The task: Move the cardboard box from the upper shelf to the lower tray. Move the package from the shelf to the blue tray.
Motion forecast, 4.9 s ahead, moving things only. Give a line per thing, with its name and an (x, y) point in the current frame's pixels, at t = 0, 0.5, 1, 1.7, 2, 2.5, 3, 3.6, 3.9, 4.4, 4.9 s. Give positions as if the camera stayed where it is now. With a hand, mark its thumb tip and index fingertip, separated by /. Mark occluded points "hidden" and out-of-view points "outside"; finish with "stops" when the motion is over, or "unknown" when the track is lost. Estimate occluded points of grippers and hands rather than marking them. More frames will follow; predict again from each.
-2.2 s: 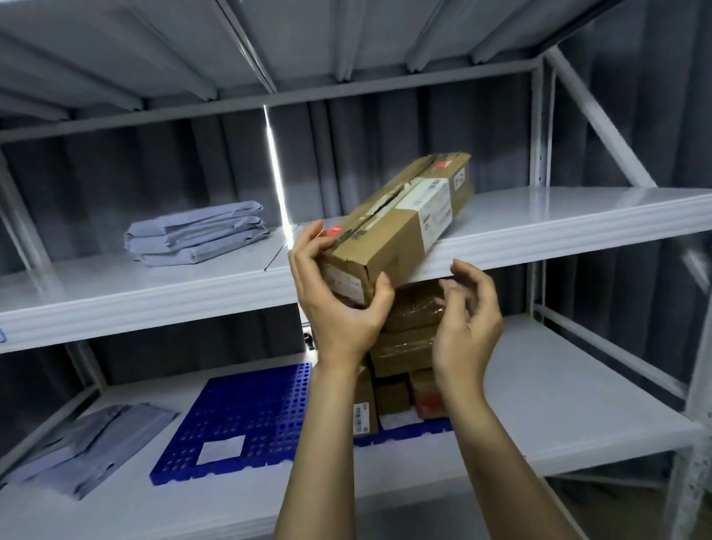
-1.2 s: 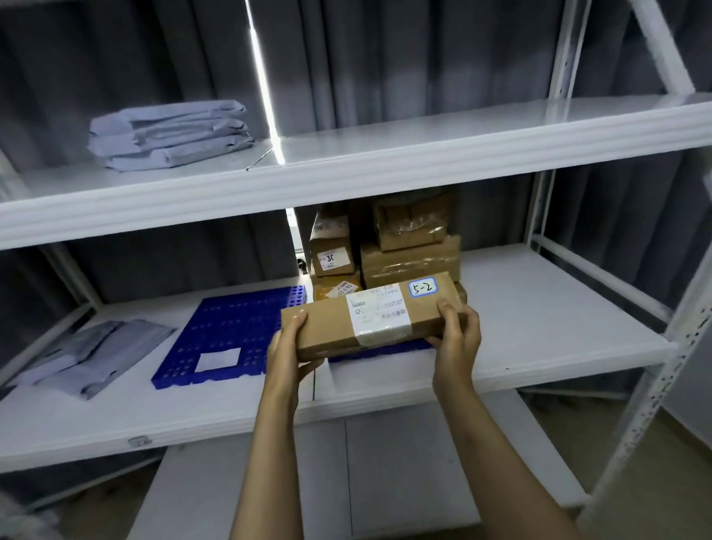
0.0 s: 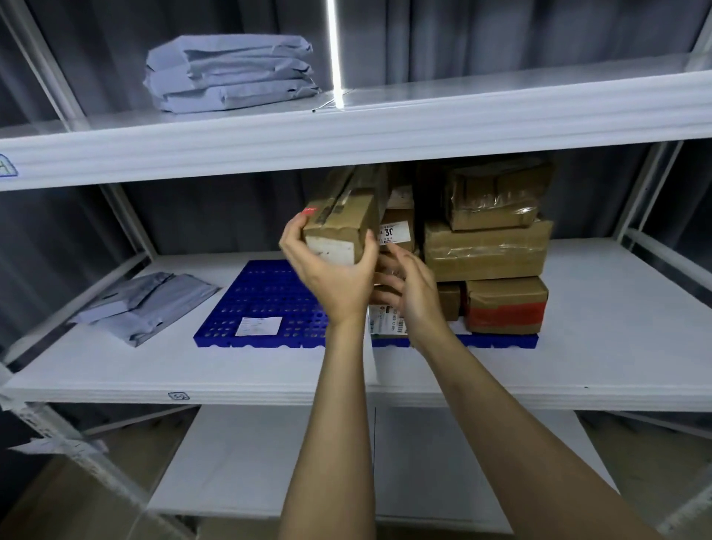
long cardboard box: (347, 212) (385, 194) (390, 197) (396, 190) stops
left hand: (369, 231)/(310, 213) (418, 188)/(356, 176) (426, 196)/(365, 187) (375, 257)/(329, 235) (299, 271)/(260, 248) (234, 268)/(208, 240) (113, 282)/(94, 253) (65, 341)/(48, 323) (46, 329)/(31, 316) (50, 314)/(54, 308) (70, 312)/(69, 325)
right hand: (395, 251)/(385, 245) (427, 233)/(419, 220) (436, 226)/(429, 213) (395, 254)/(392, 230) (319, 276)/(313, 253) (261, 274)/(260, 250) (134, 286)/(145, 261) (105, 330)/(123, 310) (110, 317)/(119, 321) (122, 311)/(135, 302) (130, 299)/(128, 300)

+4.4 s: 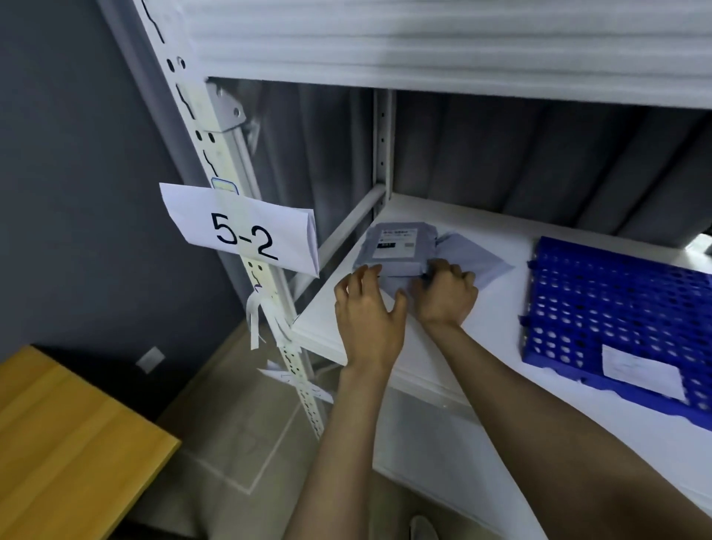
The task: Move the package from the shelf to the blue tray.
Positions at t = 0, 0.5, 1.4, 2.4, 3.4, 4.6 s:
small grey mailer package: (397, 247) (412, 262) (583, 297) (591, 279) hidden (588, 280)
grey mailer package: (467, 261) (467, 261) (467, 261) (465, 274) (617, 335) outside
left hand: (399, 285)/(378, 267) (384, 273)/(363, 281) (568, 315)/(553, 292) (486, 306)/(436, 259) (587, 345)/(600, 356) (687, 333)/(676, 325)
right hand: (418, 278)/(428, 269) (459, 276)/(456, 277) (648, 334)/(655, 328) (543, 299)/(552, 275) (658, 377)/(686, 362) outside

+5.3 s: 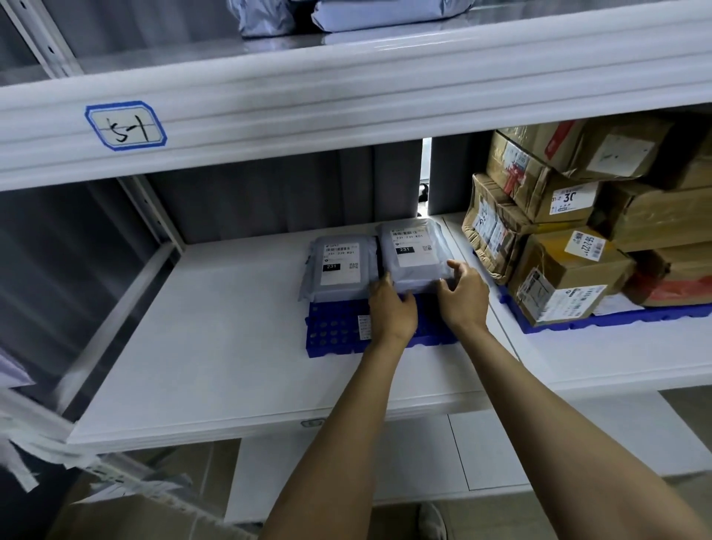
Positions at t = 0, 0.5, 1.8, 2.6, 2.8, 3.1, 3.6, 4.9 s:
flat grey mailer package: hidden outside outside outside outside outside outside (528, 327)
left hand: (405, 291)/(395, 273) (440, 300)/(437, 252) outside outside outside outside outside (413, 331)/(380, 266)
right hand: (438, 276)/(448, 259) (473, 288)/(482, 244) outside outside outside outside outside (626, 336)/(647, 316)

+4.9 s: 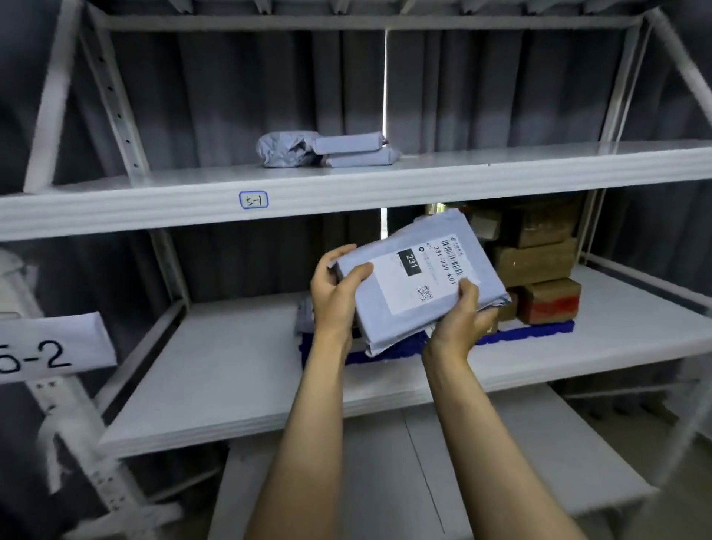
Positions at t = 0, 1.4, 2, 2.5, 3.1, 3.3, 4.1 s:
flat grey mailer package: (421, 278) (379, 285) (379, 284) (381, 291) stops
left hand: (372, 268)/(358, 251) (371, 297)/(363, 292) (379, 299)/(364, 291) (401, 264)/(391, 245) (362, 104)/(354, 82) (355, 105)/(338, 88) (340, 123)/(326, 131)
right hand: (460, 281)/(475, 281) (397, 291)/(402, 286) (398, 294)/(403, 284) (418, 259)/(419, 244) (380, 102)/(385, 92) (366, 103)/(376, 93) (355, 127)/(365, 134)

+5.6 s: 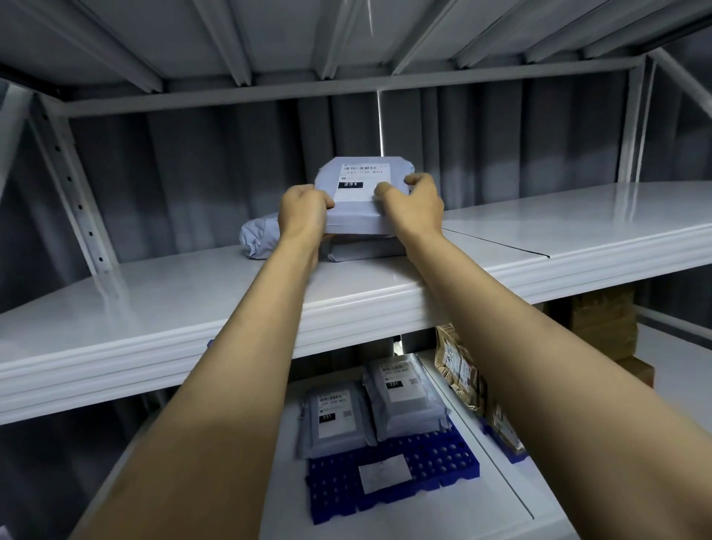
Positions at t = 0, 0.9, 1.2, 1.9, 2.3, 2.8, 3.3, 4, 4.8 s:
thick grey mailer package: (362, 195) (389, 251) (401, 340) (360, 486) (329, 485) (325, 439) (322, 400) (330, 403) (339, 409)
left hand: (334, 204)/(335, 197) (316, 269)/(314, 258) (320, 361)/(320, 374) (306, 513)/(311, 525) (281, 526)/(288, 518) (312, 468)/(297, 450) (305, 418)/(292, 406) (319, 422)/(299, 415) (362, 389)/(353, 356)
right hand: (382, 183)/(404, 177) (423, 306)/(451, 274) (418, 405)/(444, 379) (381, 518)/(389, 505) (381, 518)/(370, 492) (362, 462)/(355, 450) (355, 428)/(348, 408) (356, 442)/(349, 410) (387, 384)/(387, 350)

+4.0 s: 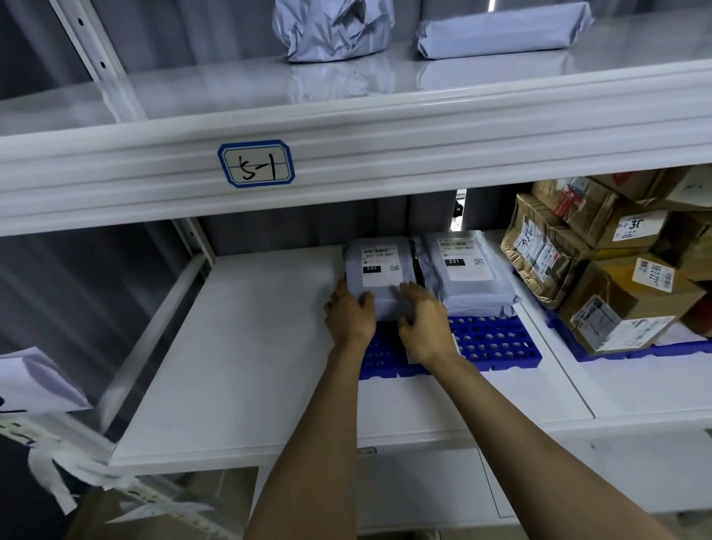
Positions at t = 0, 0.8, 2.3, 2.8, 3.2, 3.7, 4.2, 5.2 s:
grey mailer package: (504, 31) (504, 31) outside (487, 3) outside outside outside (443, 406)
left hand: (365, 290)/(343, 280) (486, 261)/(474, 204) outside outside/(409, 17) outside outside outside (386, 422)/(379, 401)
right hand: (407, 317)/(402, 283) (536, 258)/(544, 199) outside outside outside outside outside (509, 387)/(525, 356)

